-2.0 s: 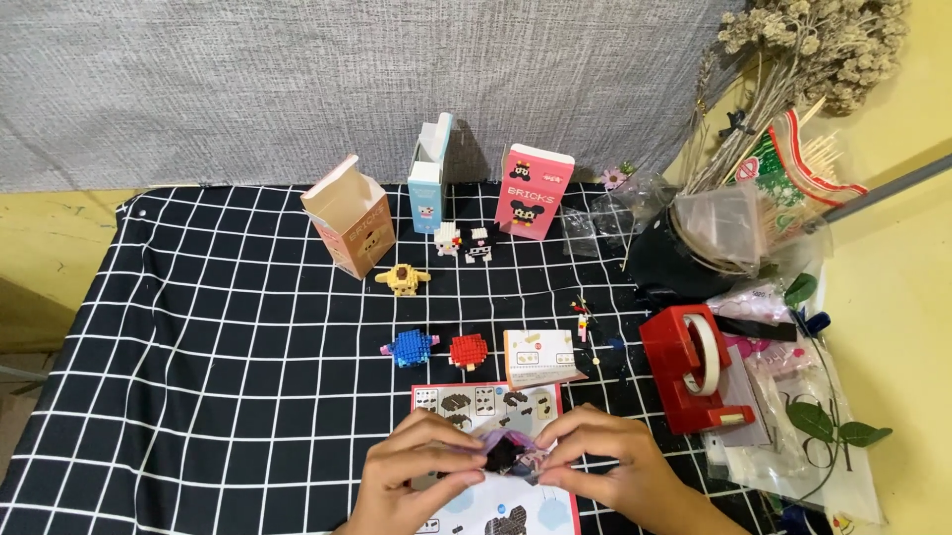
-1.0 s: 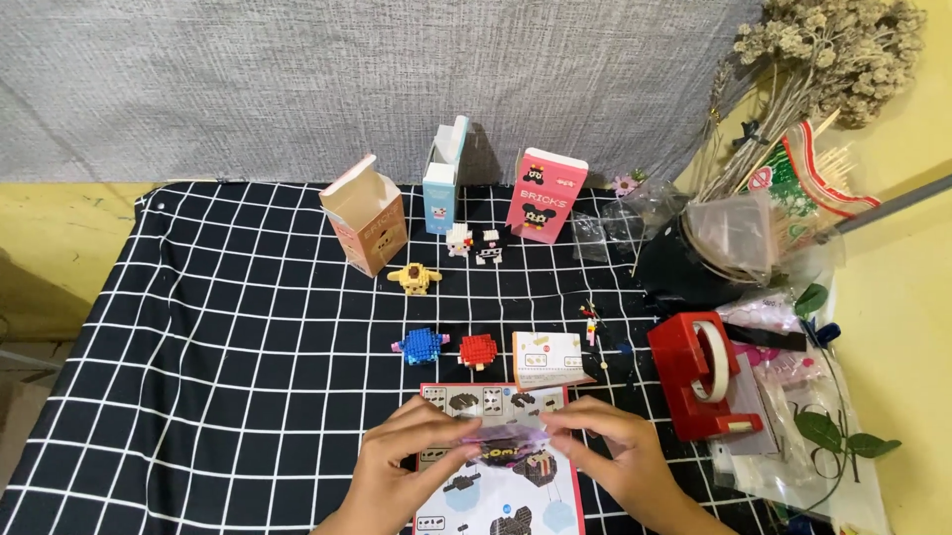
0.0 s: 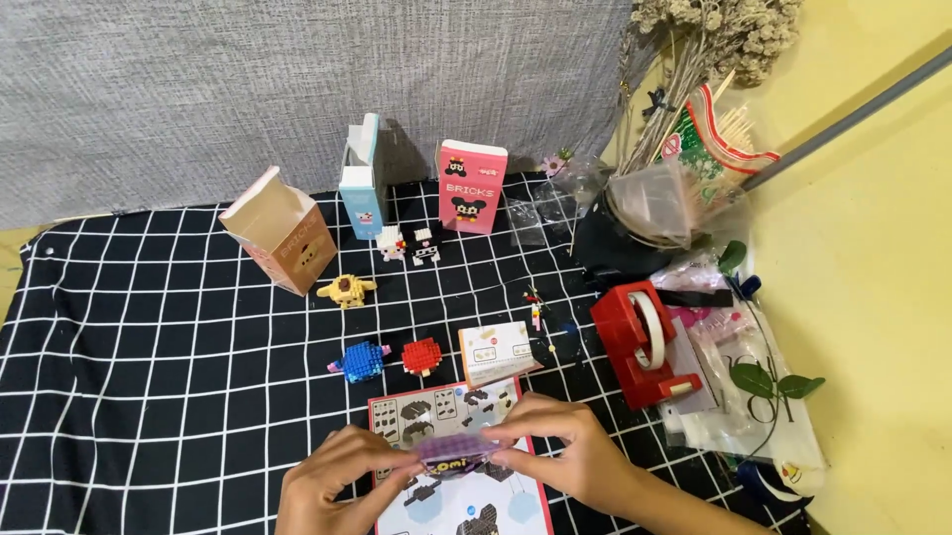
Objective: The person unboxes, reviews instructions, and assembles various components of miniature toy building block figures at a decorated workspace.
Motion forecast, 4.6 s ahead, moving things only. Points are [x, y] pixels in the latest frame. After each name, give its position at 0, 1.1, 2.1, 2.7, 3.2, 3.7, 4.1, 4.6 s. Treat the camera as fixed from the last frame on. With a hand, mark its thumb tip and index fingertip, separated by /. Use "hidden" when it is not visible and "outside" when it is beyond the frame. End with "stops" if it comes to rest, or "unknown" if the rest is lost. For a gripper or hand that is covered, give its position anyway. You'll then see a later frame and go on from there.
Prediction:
purple Kuromi plastic bag: [454, 453] [449, 457] [457, 486] [471, 492] [472, 483] stops
tan Bricks cardboard box: [281, 236] [281, 236] [281, 236] [289, 228] [289, 219] [287, 223] [301, 219] [304, 210]
left hand: [420, 475]/[423, 456] [416, 478]/[419, 459] [406, 447]/[413, 435] [299, 265]/[259, 233] [288, 260]/[241, 206] [278, 238]/[229, 206] [280, 234]/[245, 201] [284, 234]/[277, 206]
right hand: [496, 462]/[483, 429] [495, 465]/[476, 432] [498, 428]/[496, 439] [496, 433]/[489, 434] [503, 439]/[487, 414] [491, 345]/[470, 322] [334, 219]/[316, 183] [357, 272]/[327, 244]

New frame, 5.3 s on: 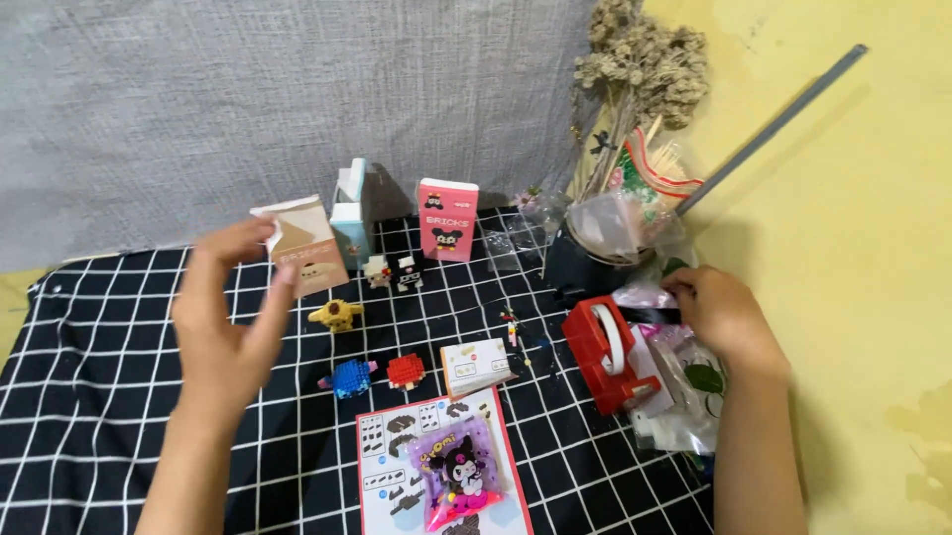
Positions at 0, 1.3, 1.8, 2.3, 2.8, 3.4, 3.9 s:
pink My Melody plastic bag: hidden [501, 425] [406, 424] [378, 459] [366, 492] [370, 436] [363, 440]
left hand: [288, 266]/[266, 232] [427, 471]/[415, 388] [391, 441]/[385, 387] [373, 424]/[380, 392] [380, 447]/[365, 455] [330, 405]/[348, 405] [325, 406]/[349, 406]
right hand: [686, 294]/[664, 286] [525, 393]/[518, 389] [450, 390]/[451, 380] [396, 405]/[391, 405] [404, 424]/[404, 433] [414, 285]/[401, 262] [421, 268]/[414, 258]

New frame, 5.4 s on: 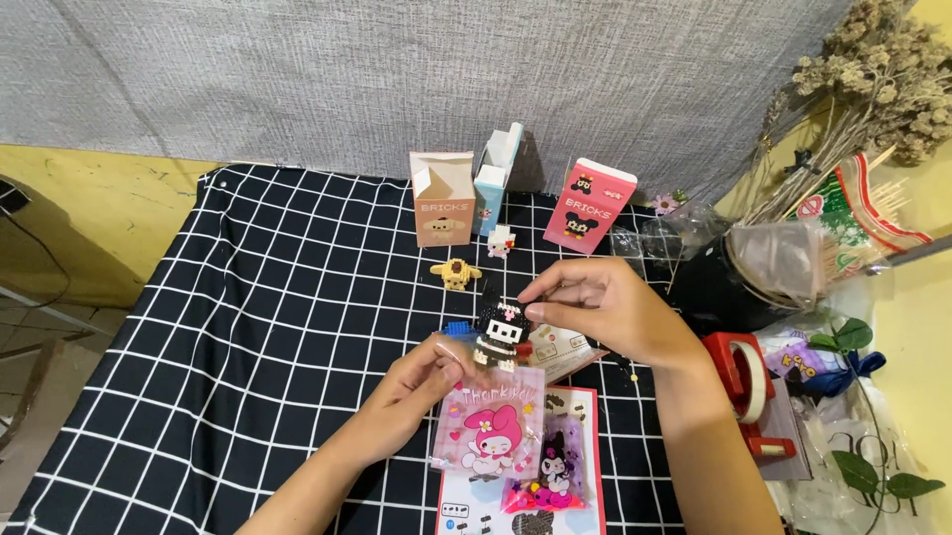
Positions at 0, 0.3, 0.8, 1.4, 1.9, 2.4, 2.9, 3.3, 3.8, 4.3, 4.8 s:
purple Kuromi plastic bag: [552, 467] [552, 467] [552, 467] [558, 464] [538, 417] [533, 434] [530, 430] [524, 436] [517, 433] [517, 422] [515, 407]
pink My Melody plastic bag: [491, 425] [489, 412] [481, 439] [468, 424] stops
black and white Kuromi brick figure: [503, 333] [513, 321] [614, 422] [607, 445] [625, 432] stops
left hand: [455, 366]/[475, 376] [449, 370]/[470, 379] [444, 430]/[446, 430] [551, 532]/[561, 427] [526, 414]/[547, 397] [526, 419]/[543, 401] [545, 455]/[551, 428] [530, 441]/[540, 420] [522, 435]/[528, 428] [518, 424]/[530, 406] [515, 425]/[516, 390]
right hand: [530, 315]/[519, 303] [544, 308]/[533, 293] [636, 415]/[621, 409] [623, 430]/[609, 428] [579, 444]/[579, 392] [567, 461]/[560, 407] [578, 454]/[572, 428] [570, 452]/[578, 439] [583, 479]/[585, 476] [552, 506]/[539, 490] [570, 436]/[559, 422]

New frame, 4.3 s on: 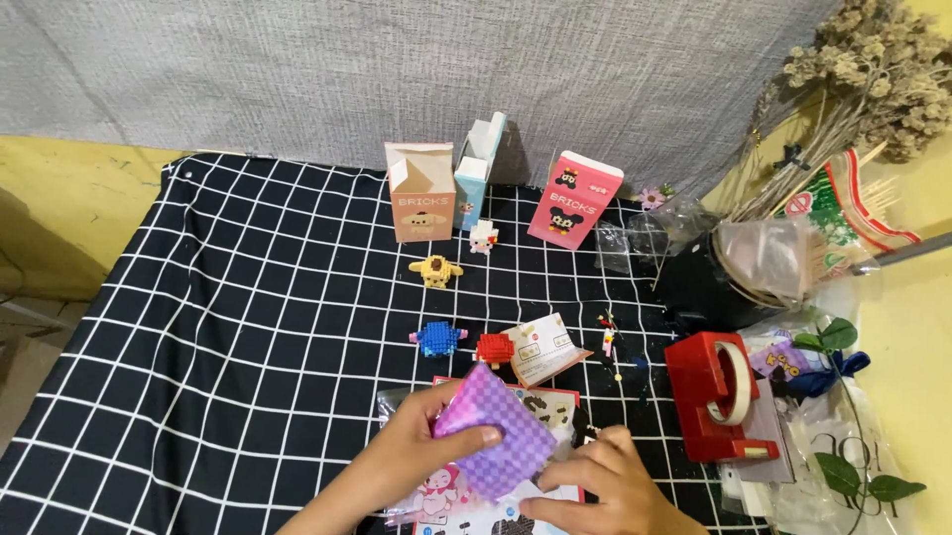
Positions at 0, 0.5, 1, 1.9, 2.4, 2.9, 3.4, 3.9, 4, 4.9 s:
purple Kuromi plastic bag: [495, 432] [495, 414] [542, 487] [510, 443] [509, 456] [528, 480] [539, 479] [547, 479] [547, 476] [553, 487]
black and white Kuromi brick figure: [607, 451] [607, 451] [607, 451] [622, 447] [629, 445] [642, 465] [663, 497] [602, 452] [588, 452] [612, 468]
left hand: [496, 435]/[510, 413] [494, 434]/[496, 396] [530, 525]/[549, 484] [480, 509]/[491, 484] [486, 486]/[485, 489] [505, 506]/[509, 483] [518, 517]/[498, 520] [521, 519]/[505, 524] [523, 514]/[508, 517] outside/[553, 422]
right hand: [531, 521]/[518, 504] [552, 443]/[541, 429] [546, 437]/[517, 441] [537, 498]/[524, 465] [594, 453]/[594, 386] [574, 510]/[540, 485] [638, 457]/[592, 468] [600, 434]/[573, 418] [593, 441]/[574, 408] [570, 474]/[577, 458]

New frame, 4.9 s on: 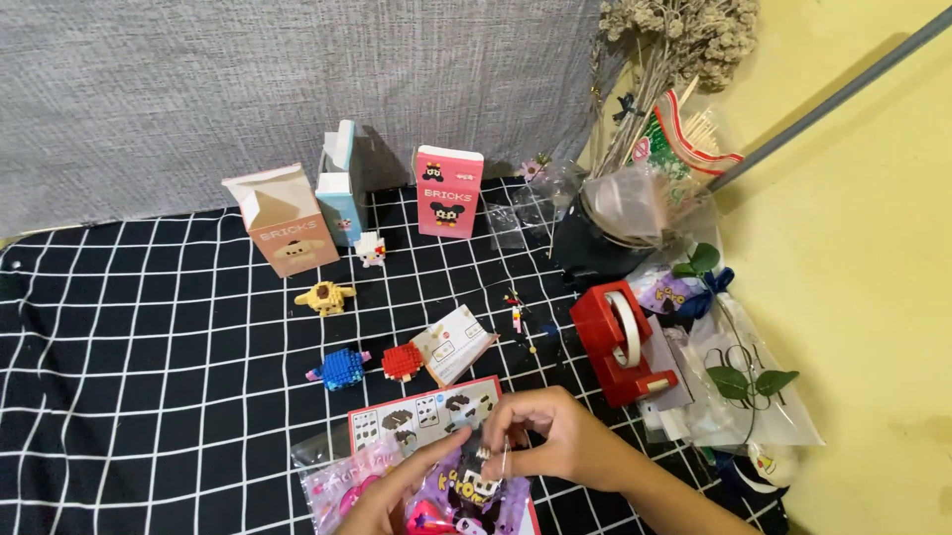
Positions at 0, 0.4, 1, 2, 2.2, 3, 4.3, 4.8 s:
purple Kuromi plastic bag: [469, 492] [449, 481] [433, 493] [429, 452] [432, 452] [423, 438] [418, 322] [411, 298]
pink My Melody plastic bag: [345, 484] [345, 484] [345, 484] [345, 484] [345, 484] [345, 484] outside [355, 531]
black and white Kuromi brick figure: [478, 474] [455, 467] [444, 489] [424, 454] [430, 452] [426, 446] hidden hidden
left hand: outside/[467, 423] [467, 511]/[432, 396] [458, 503]/[429, 393] [424, 466]/[419, 426] [421, 464]/[419, 448] [400, 457]/[413, 412] [356, 436]/[371, 416] [381, 480]/[371, 461]
right hand: [486, 473]/[491, 454] [484, 479]/[474, 451] [479, 467]/[476, 471] [480, 441]/[468, 443] [486, 445]/[472, 430] [486, 423]/[462, 408] [491, 267]/[490, 275] [447, 371]/[447, 350]

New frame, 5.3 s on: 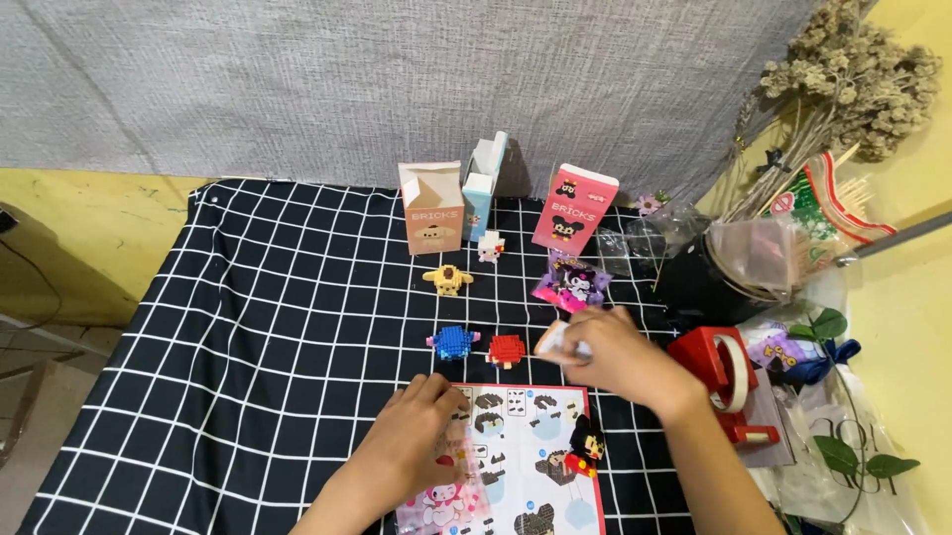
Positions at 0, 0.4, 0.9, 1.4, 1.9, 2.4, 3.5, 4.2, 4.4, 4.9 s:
pink My Melody plastic bag: [443, 487] [443, 489] [437, 484] [438, 489] [439, 489] [454, 476] [544, 467] [546, 491] [546, 491] [537, 498]
Mickey Mouse brick figure: [586, 446] [586, 446] [586, 446] [586, 446] [586, 446] [588, 444] [590, 384] [562, 401] [561, 407] [557, 411]
small folded instruction leaflet: [559, 343] [501, 203] [430, 170] [430, 188] [444, 198] stops
left hand: [458, 478]/[465, 408] [461, 479]/[465, 410] [458, 483]/[465, 411] [456, 483]/[463, 415] [427, 482]/[422, 389] [429, 443]/[425, 444] [494, 431]/[502, 434] [515, 452]/[520, 455] [511, 445]/[520, 456] [510, 444]/[516, 457]
right hand: [567, 374]/[583, 378] [494, 217]/[526, 138] [436, 176]/[421, 138] [434, 196]/[419, 173] [519, 243]/[487, 235] [608, 468]/[564, 409] [605, 398]/[599, 366] [585, 412]/[571, 384] [584, 415]/[567, 388] [569, 364]/[559, 350]

